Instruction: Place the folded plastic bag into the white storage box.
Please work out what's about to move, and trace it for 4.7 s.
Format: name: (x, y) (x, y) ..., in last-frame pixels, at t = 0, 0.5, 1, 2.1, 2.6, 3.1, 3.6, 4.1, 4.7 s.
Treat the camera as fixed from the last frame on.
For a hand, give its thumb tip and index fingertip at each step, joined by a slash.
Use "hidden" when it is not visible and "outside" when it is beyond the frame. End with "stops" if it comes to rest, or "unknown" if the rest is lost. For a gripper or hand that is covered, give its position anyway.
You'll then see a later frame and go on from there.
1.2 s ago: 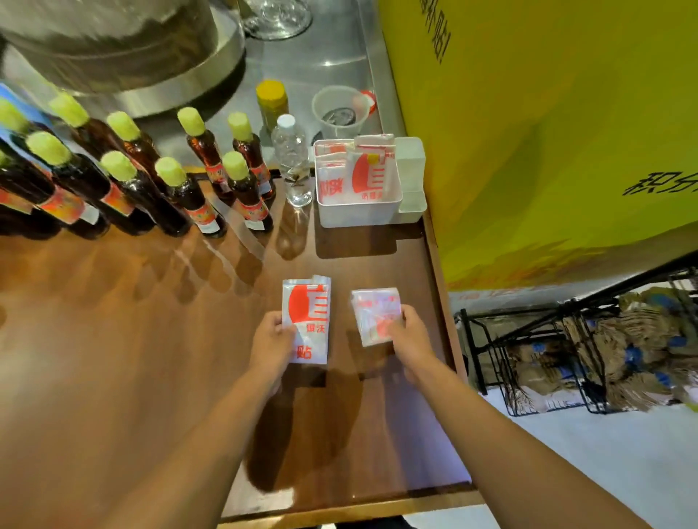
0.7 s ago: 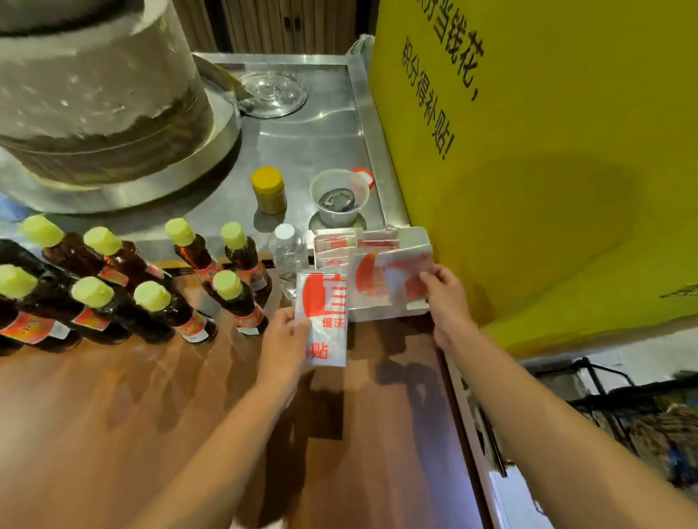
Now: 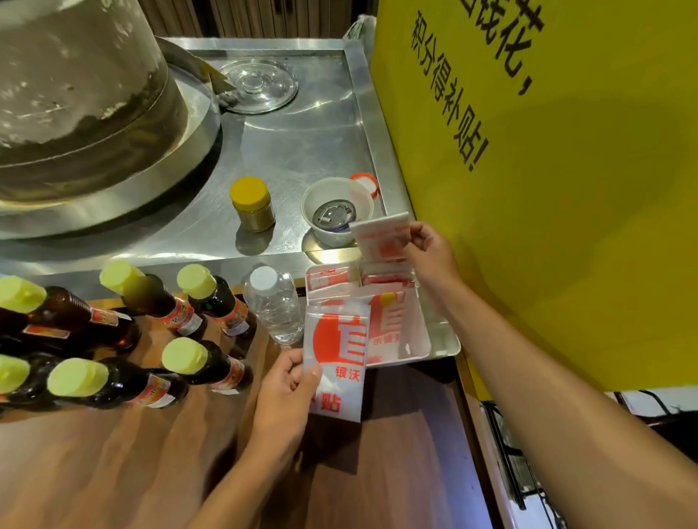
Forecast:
small folded plastic bag with red print: (383, 239) (387, 245) (372, 259) (385, 266) (386, 270) (381, 274) (380, 266) (382, 269) (382, 278)
large folded plastic bag with red logo: (337, 361) (334, 361) (336, 361) (335, 361) (340, 361) (337, 363) (336, 358) (336, 356) (386, 312)
left hand: (317, 363)/(318, 356) (318, 362)/(317, 352) (318, 360)/(317, 352) (316, 361)/(318, 351) (320, 357)/(320, 348) (316, 360)/(318, 350) (317, 357)/(318, 348) (319, 353)/(320, 346) (332, 357)/(325, 336)
right hand: (401, 246)/(398, 235) (408, 250)/(398, 240) (395, 262)/(388, 264) (398, 256)/(392, 251) (396, 252)/(395, 262) (389, 269)/(371, 265) (382, 253)/(385, 254) (394, 256)/(391, 253) (413, 326)/(403, 310)

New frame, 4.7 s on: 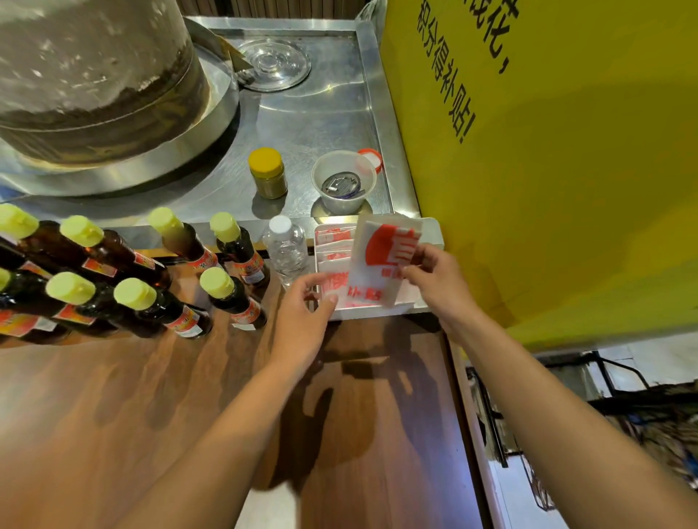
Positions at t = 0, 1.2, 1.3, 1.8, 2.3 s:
large folded plastic bag with red logo: (381, 260) (366, 276) (367, 277) (379, 279) (383, 277)
left hand: (333, 293)/(328, 276) (339, 305)/(318, 278) (338, 306)/(315, 277) (336, 304)/(311, 269) (335, 305)/(311, 269)
right hand: (402, 272)/(395, 257) (370, 266)/(371, 226) (370, 260)/(366, 232) (387, 259)/(388, 245) (397, 254)/(387, 248)

